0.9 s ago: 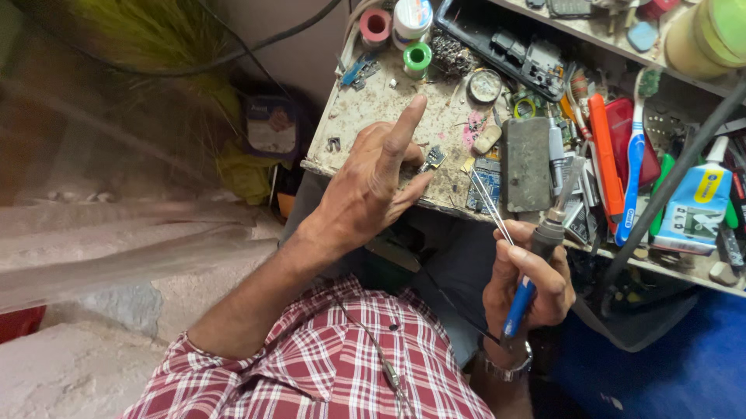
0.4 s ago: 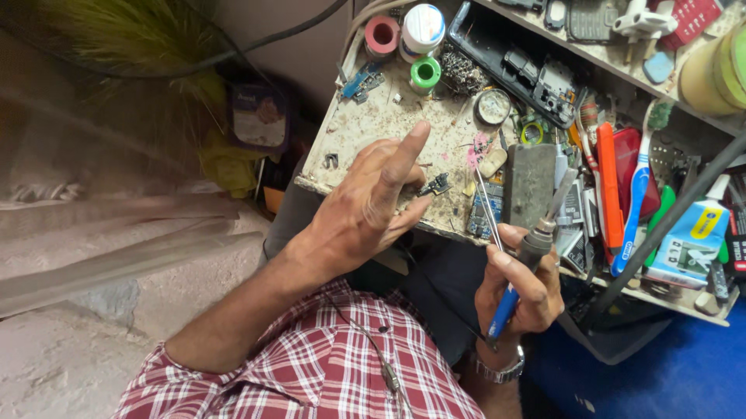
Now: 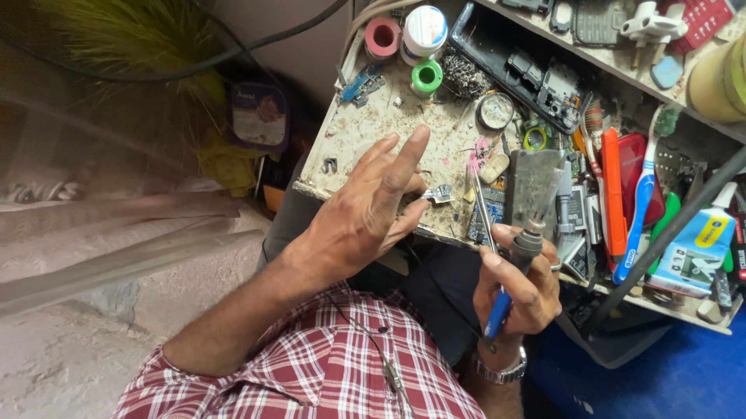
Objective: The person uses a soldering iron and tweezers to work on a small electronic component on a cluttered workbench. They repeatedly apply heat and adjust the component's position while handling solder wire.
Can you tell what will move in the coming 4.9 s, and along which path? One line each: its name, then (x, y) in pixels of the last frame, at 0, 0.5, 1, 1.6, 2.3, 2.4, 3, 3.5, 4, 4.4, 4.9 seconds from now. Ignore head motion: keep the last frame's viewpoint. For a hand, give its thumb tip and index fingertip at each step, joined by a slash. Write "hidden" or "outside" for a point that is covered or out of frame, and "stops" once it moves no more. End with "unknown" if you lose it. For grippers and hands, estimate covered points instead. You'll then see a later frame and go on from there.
blue-handled soldering iron: (523, 250) (503, 243) (482, 207) (491, 196) (495, 189) (495, 189) (516, 206) (522, 243) (520, 240) (518, 216) (497, 187)
metal tweezers: (484, 212) (471, 208) (458, 191) (446, 186) (451, 179) (450, 178) (449, 185) (473, 184) (479, 182) (479, 174) (484, 162)
small circuit board: (437, 194) (435, 197) (434, 199) (434, 197) (435, 194) (435, 193) (439, 199) (438, 215) (435, 214) (434, 209) (432, 198)
left hand: (428, 208)/(420, 134) (427, 210)/(416, 143) (427, 210)/(414, 140) (424, 205)/(419, 137) (423, 206)/(421, 132) (423, 206)/(421, 133) (423, 208)/(411, 140) (416, 218)/(419, 192) (411, 221)/(414, 201) (415, 227)/(416, 206) (419, 221)/(415, 207)
right hand: (482, 244)/(491, 251) (466, 247)/(472, 246) (458, 222)/(459, 219) (448, 210)/(452, 196) (452, 207)/(455, 197) (449, 209)/(453, 200) (461, 210)/(472, 211) (457, 228)/(472, 247) (449, 229)/(473, 246) (456, 214)/(474, 223) (450, 203)/(456, 197)

